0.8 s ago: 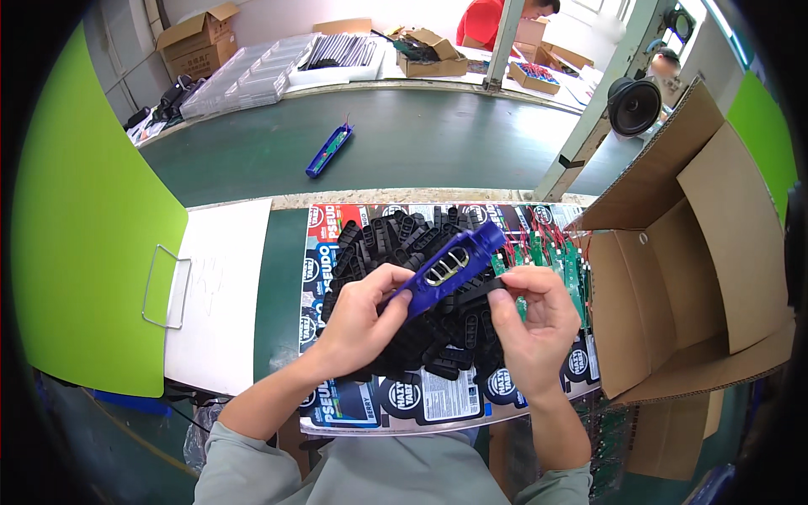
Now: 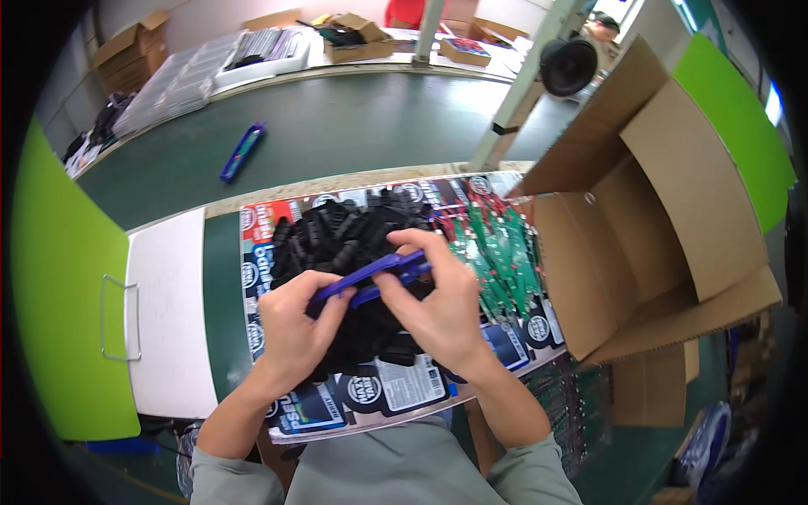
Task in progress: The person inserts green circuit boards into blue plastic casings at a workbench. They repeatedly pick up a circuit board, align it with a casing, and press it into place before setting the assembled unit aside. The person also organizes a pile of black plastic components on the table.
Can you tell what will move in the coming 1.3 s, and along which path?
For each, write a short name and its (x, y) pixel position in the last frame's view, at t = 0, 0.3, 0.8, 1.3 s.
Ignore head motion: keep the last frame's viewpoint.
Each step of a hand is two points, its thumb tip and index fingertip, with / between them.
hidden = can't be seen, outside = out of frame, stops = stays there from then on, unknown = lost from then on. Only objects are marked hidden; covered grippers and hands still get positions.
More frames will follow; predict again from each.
blue plastic casing: (372, 275) (377, 282) (346, 281) (358, 276)
black plastic button insert: (376, 280) (377, 287) (345, 283) (357, 280)
green circuit board: hidden hidden (507, 250) (533, 246)
left hand: (347, 290)/(340, 284) (361, 298)/(369, 277) (343, 293)/(352, 287) (352, 292)/(364, 282)
right hand: (381, 281)/(396, 237) (378, 290)/(393, 243) (496, 261)/(505, 246) (539, 249)/(541, 229)

